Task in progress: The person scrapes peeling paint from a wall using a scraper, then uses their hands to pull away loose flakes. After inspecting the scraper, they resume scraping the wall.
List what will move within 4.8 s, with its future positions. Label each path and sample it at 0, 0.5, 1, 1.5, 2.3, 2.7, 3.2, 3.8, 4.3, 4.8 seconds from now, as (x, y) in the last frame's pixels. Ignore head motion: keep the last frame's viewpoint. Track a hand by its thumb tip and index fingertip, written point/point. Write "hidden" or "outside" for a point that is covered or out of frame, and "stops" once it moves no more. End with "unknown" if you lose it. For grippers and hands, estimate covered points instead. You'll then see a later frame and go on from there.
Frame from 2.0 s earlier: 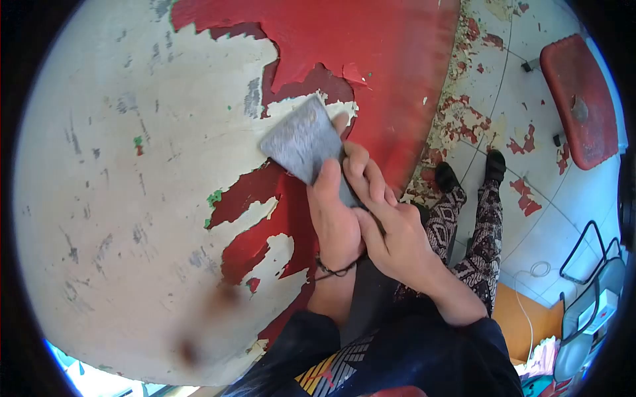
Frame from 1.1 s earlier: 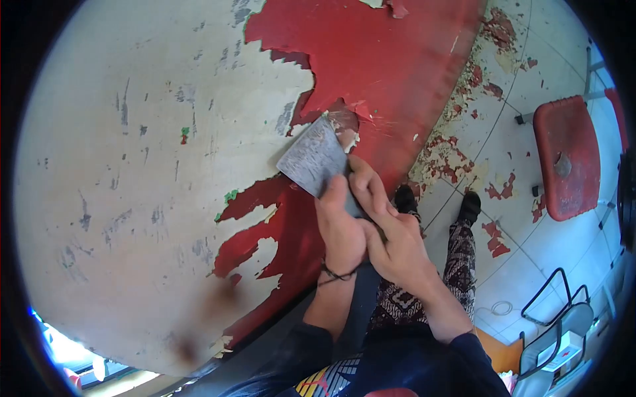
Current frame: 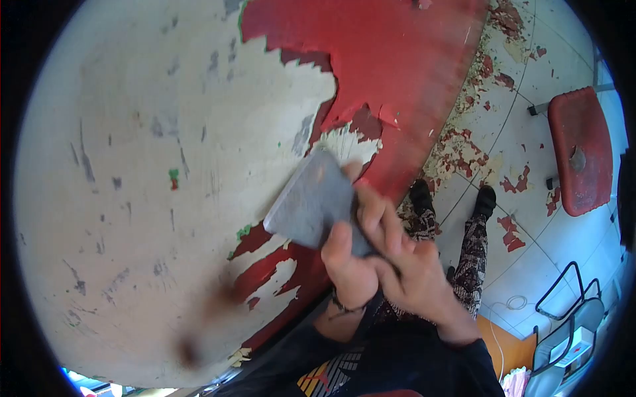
metal paint scraper: (318, 206) (309, 225) (317, 199) (311, 210) (313, 217) (309, 216) (305, 213) (307, 212) (315, 199) (311, 165)
left hand: (329, 234)/(349, 169) (327, 259)/(352, 183) (341, 232)/(354, 158) (327, 230)/(345, 163) (328, 258)/(349, 173) (317, 246)/(346, 179) (313, 249)/(340, 169) (315, 244)/(346, 163) (341, 229)/(364, 151) (347, 205)/(363, 121)
right hand: (366, 269)/(363, 239) (356, 282)/(352, 245) (367, 267)/(364, 241) (365, 273)/(355, 237) (368, 279)/(360, 249) (365, 278)/(355, 246) (357, 272)/(353, 247) (364, 275)/(356, 248) (366, 262)/(365, 240) (377, 252)/(367, 229)

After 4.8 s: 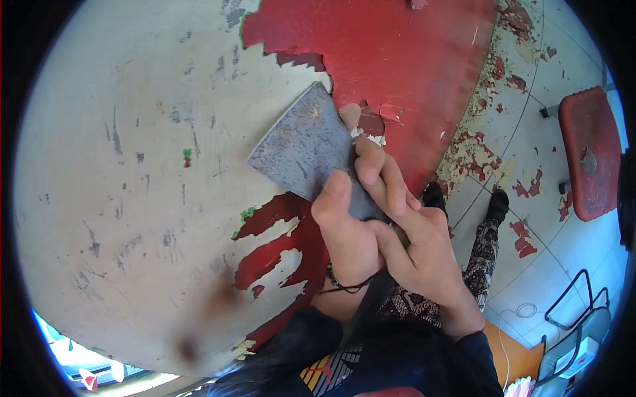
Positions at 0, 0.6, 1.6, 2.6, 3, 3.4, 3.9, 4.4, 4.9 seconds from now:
metal paint scraper: (312, 151) (323, 170) (329, 167) (443, 394) hidden hidden hidden hidden outside
left hand: (335, 177)/(360, 113) (341, 194)/(366, 139) (340, 186)/(378, 183) (364, 392)/(367, 383) outside unknown
right hand: (375, 237)/(366, 215) (374, 245)/(366, 212) (381, 235)/(379, 206) outside unknown

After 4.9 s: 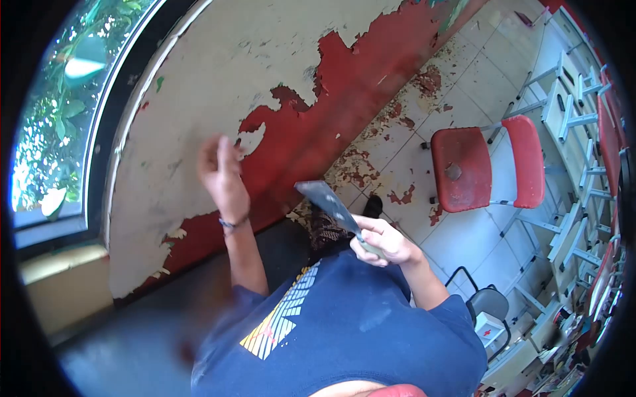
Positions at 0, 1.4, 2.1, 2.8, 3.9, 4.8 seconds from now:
metal paint scraper: (333, 206) (305, 103) (302, 108) (301, 93) (308, 80) (307, 83)
left hand: (224, 140)/(225, 133) (314, 100)/(316, 100) (310, 101)/(309, 99) (311, 87)/(310, 86) (319, 79)/(321, 78) (317, 82)/(321, 85)
right hand: (362, 231)/(335, 215) (313, 132)/(318, 110) (313, 141)/(314, 118) (314, 131)/(314, 106) (325, 119)/(322, 95) (312, 118)/(316, 95)

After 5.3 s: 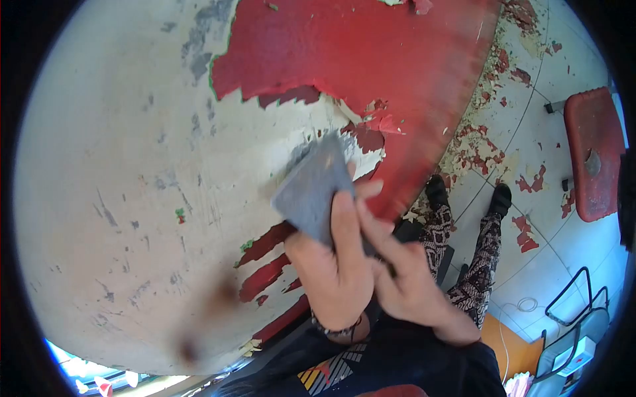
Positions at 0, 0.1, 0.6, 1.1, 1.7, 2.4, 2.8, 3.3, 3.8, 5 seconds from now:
metal paint scraper: (320, 193) (324, 175) (330, 189) (332, 199) (339, 193) (345, 201) (347, 181) (345, 194) (346, 187) (337, 179)
left hand: (337, 193)/(349, 172) (343, 183)/(354, 158) (348, 190)/(363, 178) (354, 193)/(365, 177) (364, 194)/(375, 181) (364, 193)/(375, 181) (369, 186)/(377, 171) (365, 195)/(368, 180) (372, 190)/(388, 177) (357, 161)/(373, 154)
right hand: (366, 265)/(361, 202) (365, 254)/(362, 192) (369, 258)/(370, 201) (368, 260)/(365, 206) (374, 261)/(373, 210) (381, 256)/(379, 207) (386, 249)/(380, 197) (385, 255)/(378, 209) (392, 251)/(384, 200) (381, 246)/(377, 184)

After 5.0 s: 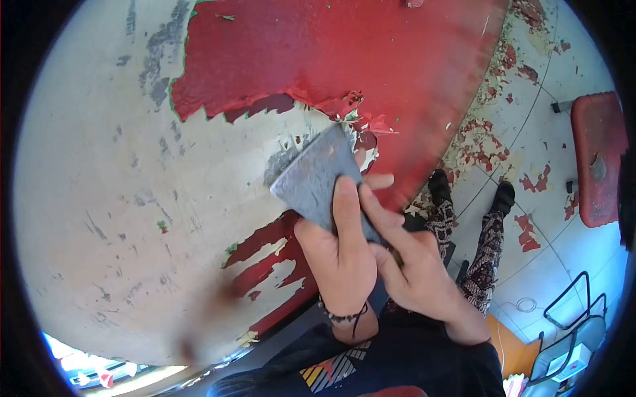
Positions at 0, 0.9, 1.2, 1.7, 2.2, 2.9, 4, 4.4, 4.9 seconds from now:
metal paint scraper: (324, 181) (322, 153) (324, 140) (302, 165) (290, 191) (269, 204) (235, 218) (203, 198) (222, 201)
left hand: (343, 165)/(362, 155) (331, 169)/(358, 155) (329, 168)/(356, 147) (313, 171)/(346, 145) (300, 190)/(333, 161) (290, 211)/(321, 168) (235, 216)/(276, 175) (207, 212)/(269, 161) (230, 217)/(267, 168)
right hand: (369, 249)/(365, 187) (370, 233)/(365, 168) (375, 229)/(367, 161) (362, 245)/(352, 175) (354, 254)/(341, 184) (347, 271)/(328, 205) (322, 287)/(287, 221) (314, 289)/(275, 202) (323, 288)/(290, 208)

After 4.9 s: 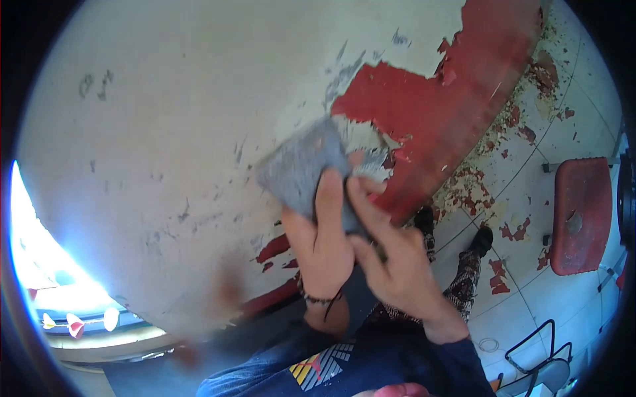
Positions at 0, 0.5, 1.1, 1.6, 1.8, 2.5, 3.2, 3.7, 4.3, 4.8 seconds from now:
metal paint scraper: (312, 171) (314, 179) (322, 159) (322, 163) (322, 159) (326, 151) (333, 144) (325, 141) (324, 149) (323, 178)
left hand: (327, 179)/(348, 158) (325, 180)/(348, 165) (337, 166)/(356, 152) (336, 164)/(358, 152) (343, 165)/(364, 153) (343, 155)/(366, 149) (353, 158)/(370, 162) (344, 158)/(352, 166) (335, 202)/(340, 186) (328, 214)/(372, 229)
right hand: (357, 245)/(356, 185) (359, 244)/(355, 190) (362, 245)/(361, 181) (362, 239)/(362, 179) (368, 238)/(366, 180) (367, 232)/(367, 175) (358, 229)/(370, 166) (356, 229)/(364, 169) (345, 201)/(365, 141) (330, 246)/(347, 202)

